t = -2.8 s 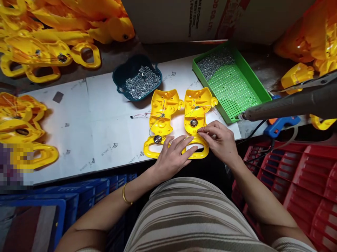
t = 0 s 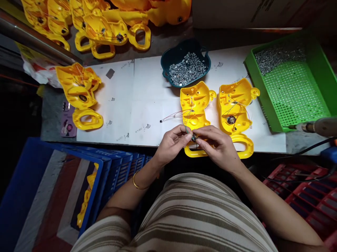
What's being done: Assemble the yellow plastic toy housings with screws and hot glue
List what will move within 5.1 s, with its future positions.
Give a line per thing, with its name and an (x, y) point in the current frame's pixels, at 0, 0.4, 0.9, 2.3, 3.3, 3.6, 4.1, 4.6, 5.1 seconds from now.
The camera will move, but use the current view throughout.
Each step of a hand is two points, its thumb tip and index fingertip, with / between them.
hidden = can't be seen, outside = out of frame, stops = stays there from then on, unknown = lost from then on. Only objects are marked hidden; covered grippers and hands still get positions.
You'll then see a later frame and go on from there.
small round speaker with wires: (194, 137) (197, 123) (193, 120) stops
left hand: (193, 135)/(191, 137) (188, 126)/(186, 118) (192, 129)/(189, 113) (189, 125)/(190, 115) (180, 120)/(183, 120) (196, 125)/(197, 124) (197, 124)/(200, 120) (194, 147)/(186, 140) (191, 143)/(188, 140)
right hand: (197, 140)/(193, 133) (197, 127)/(199, 122) (193, 122)/(197, 120) (196, 125)/(194, 122) (199, 134)/(194, 131) (192, 130)/(192, 126) (198, 126)/(197, 126) (198, 130)/(196, 131) (196, 132)/(197, 133)

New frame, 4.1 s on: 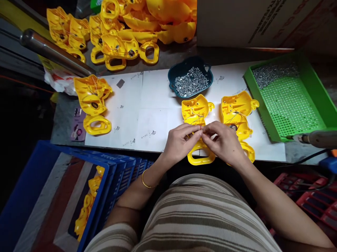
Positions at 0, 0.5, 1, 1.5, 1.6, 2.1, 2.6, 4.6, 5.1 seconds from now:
yellow plastic toy housing: (197, 124) (196, 127) (197, 127) (196, 128) (196, 128) (198, 132) (200, 131) (200, 112) (203, 107)
left hand: (201, 132)/(204, 129) (197, 154)/(190, 147) (194, 150)/(191, 147) (195, 151)/(192, 149) (195, 151)/(192, 149) (193, 141)/(185, 138) (198, 132)/(197, 124) unknown
right hand: (202, 134)/(201, 134) (201, 138)/(199, 138) (200, 140)/(200, 140) (210, 150)/(200, 144) (210, 153)/(200, 146) (209, 131)/(207, 124) (208, 117)/(205, 117) (200, 117)/(199, 114) (202, 118)/(199, 114)

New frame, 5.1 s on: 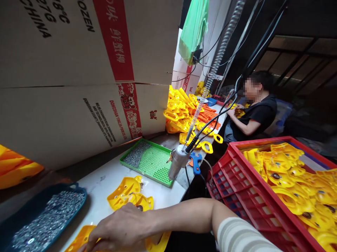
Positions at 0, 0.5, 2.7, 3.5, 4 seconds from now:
yellow plastic toy housing: (84, 240) outside outside outside outside
grey electric screwdriver: (179, 161) (179, 161) (179, 161) (197, 139) (196, 139)
right hand: outside/(88, 249) outside/(93, 249) (168, 203)/(164, 186) (171, 153)/(170, 147) (171, 151)/(172, 150)

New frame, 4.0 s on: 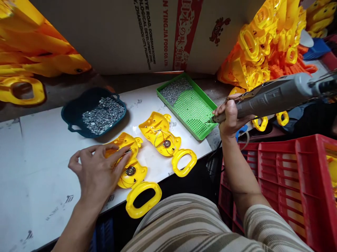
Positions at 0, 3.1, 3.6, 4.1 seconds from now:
yellow plastic toy housing: (133, 172) (123, 171) stops
grey electric screwdriver: (269, 99) (213, 112) (216, 108) hidden
left hand: (125, 151)/(125, 149) (144, 146)/(142, 132) (155, 136)/(161, 132) (161, 138)/(163, 132)
right hand: (232, 101)/(230, 100) (189, 119)/(188, 108) (193, 119)/(191, 108) unknown

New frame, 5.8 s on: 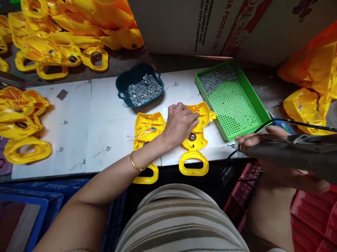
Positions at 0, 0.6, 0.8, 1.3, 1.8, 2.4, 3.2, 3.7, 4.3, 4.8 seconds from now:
yellow plastic toy housing: (195, 138) (197, 137) (197, 136) (195, 147) (193, 147) (193, 146) (195, 145) (193, 147) (190, 147) (189, 149)
grey electric screwdriver: (294, 158) (302, 152) (301, 149) (302, 152) (282, 132) outside outside (321, 132) (271, 120) (271, 119)
left hand: (197, 121)/(199, 116) (198, 120)/(200, 118) (197, 119)/(198, 118) (203, 131)/(203, 129) (203, 132)/(204, 131) (202, 131)/(203, 132) (203, 131)/(204, 129) (202, 131)/(203, 132) (201, 131)/(200, 135) (201, 130)/(202, 132)

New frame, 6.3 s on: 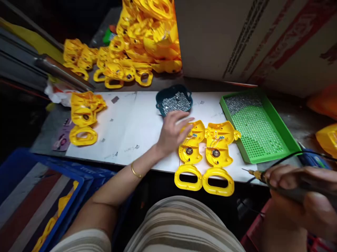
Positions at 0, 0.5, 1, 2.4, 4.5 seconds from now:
grey electric screwdriver: (300, 190) (298, 191) (295, 192) (294, 199) (293, 166)
small silver screw: hidden hidden (190, 121) (217, 172) hidden
left hand: (190, 125)/(192, 116) (179, 107)/(180, 106) (190, 125)/(192, 120) (216, 174)/(221, 176) (212, 183)/(226, 174)

